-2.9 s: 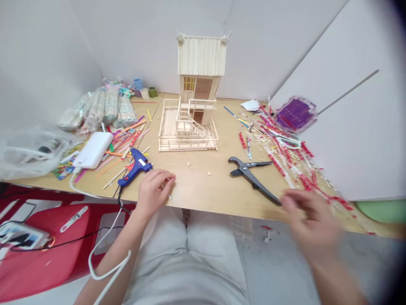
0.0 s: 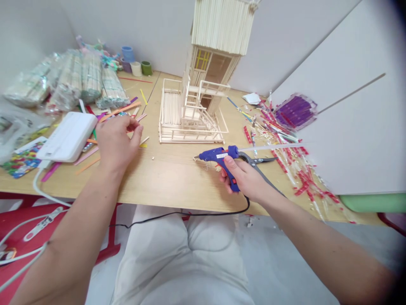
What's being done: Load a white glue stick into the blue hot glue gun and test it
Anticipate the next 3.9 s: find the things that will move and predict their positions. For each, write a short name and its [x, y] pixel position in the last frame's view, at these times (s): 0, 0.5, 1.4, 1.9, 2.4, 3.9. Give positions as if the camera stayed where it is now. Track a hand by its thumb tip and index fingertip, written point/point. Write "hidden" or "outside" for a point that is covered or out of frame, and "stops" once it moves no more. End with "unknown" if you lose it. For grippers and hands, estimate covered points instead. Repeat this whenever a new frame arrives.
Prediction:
blue hot glue gun: [221, 159] [224, 159] [228, 172] [233, 177] [224, 173] [216, 166]
white glue stick: [271, 147] [281, 156] [304, 232] [331, 230] [299, 200] [282, 181]
left hand: [140, 128]/[139, 129] [140, 126]/[137, 127] [229, 184]/[234, 199] [235, 190]/[239, 206] [228, 182]/[234, 198] [222, 175]/[227, 193]
right hand: [223, 154]/[223, 177] [227, 157]/[222, 177] [260, 196]/[262, 188] [265, 194]/[265, 191] [249, 177]/[248, 178] [236, 167]/[237, 171]

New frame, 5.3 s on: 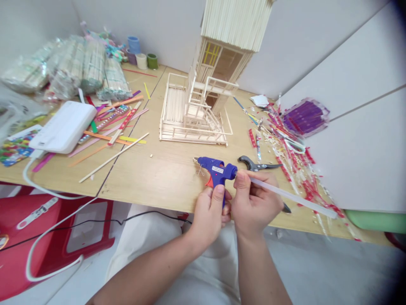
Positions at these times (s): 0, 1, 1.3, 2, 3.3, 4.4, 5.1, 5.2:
blue hot glue gun: [217, 170] [218, 170] [218, 170] [219, 170] [220, 177] [219, 173] [218, 176] [219, 178]
white glue stick: [287, 195] [287, 196] [287, 196] [288, 197] [291, 211] [287, 202] [286, 206] [287, 208]
left hand: [223, 180]/[226, 198] [224, 180]/[227, 198] [224, 180]/[227, 199] [225, 181]/[227, 199] [227, 184]/[229, 205] [226, 185]/[227, 204] stops
right hand: [238, 172]/[238, 176] [240, 173]/[239, 176] [239, 172]/[239, 176] [240, 172]/[238, 176] [243, 180]/[242, 183] stops

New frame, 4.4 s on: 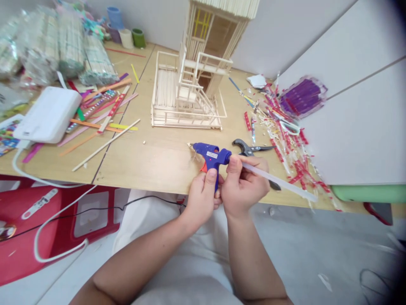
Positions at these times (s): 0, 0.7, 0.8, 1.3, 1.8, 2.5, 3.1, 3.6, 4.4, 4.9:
blue hot glue gun: [211, 157] [210, 160] [211, 162] [209, 157] [209, 157] [210, 158] [209, 155] [208, 156] [230, 158] [249, 160]
white glue stick: [273, 180] [272, 183] [273, 185] [269, 174] [269, 176] [268, 175] [267, 174] [264, 179] [297, 214] [315, 219]
left hand: [216, 168]/[219, 186] [216, 170]/[220, 188] [216, 170]/[220, 187] [215, 165]/[218, 183] [214, 164]/[219, 182] [215, 164]/[219, 183] [212, 164]/[218, 183] [212, 164]/[216, 183] [219, 169]/[222, 195] [250, 196]/[245, 187]
right hand: [231, 159]/[230, 163] [234, 162]/[232, 166] [233, 161]/[231, 165] [231, 156]/[230, 161] [229, 155]/[229, 161] [229, 155]/[229, 160] [229, 155]/[229, 159] [224, 159]/[229, 155] [223, 167]/[208, 174] [245, 169]/[220, 166]

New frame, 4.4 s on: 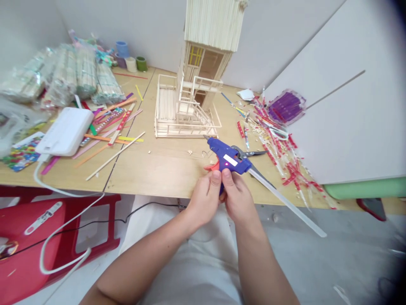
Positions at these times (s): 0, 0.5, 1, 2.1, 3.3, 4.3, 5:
blue hot glue gun: [227, 159] [243, 160] [239, 180] [232, 178] [233, 176] [189, 164] [179, 166]
white glue stick: [287, 202] [298, 202] [284, 213] [275, 203] [277, 199] [219, 212] [210, 228]
tiny wooden piece: [149, 152] [149, 152] hidden [189, 154] hidden hidden hidden
left hand: [219, 169]/[223, 194] [246, 189]/[242, 184] [151, 152]/[150, 147] [185, 156]/[187, 157] [177, 154]/[175, 156] [192, 181]/[187, 185] [172, 185]/[175, 195]
right hand: [222, 168]/[209, 176] [240, 167]/[219, 166] [239, 184]/[223, 187] [230, 183]/[217, 187] [233, 178]/[214, 182] [258, 136]/[263, 140] [224, 149]/[223, 150]

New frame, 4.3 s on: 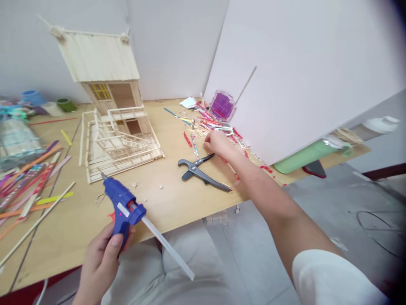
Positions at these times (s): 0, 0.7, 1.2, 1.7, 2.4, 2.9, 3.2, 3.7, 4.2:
blue hot glue gun: [124, 206] [106, 217] [98, 214] [134, 201] [167, 197] stops
white glue stick: [168, 247] [150, 281] [135, 263] [192, 243] [208, 220] [209, 218] stops
left hand: [122, 230]/[129, 229] [90, 250]/[110, 252] [85, 237]/[108, 242] [128, 229]/[141, 238] [132, 202]/[133, 201] [132, 191]/[132, 192] [131, 190]/[131, 191] stops
right hand: [203, 143]/[207, 145] [161, 173]/[161, 175] [133, 196]/[134, 201] [131, 238]/[131, 224] [162, 207]/[155, 207] stops

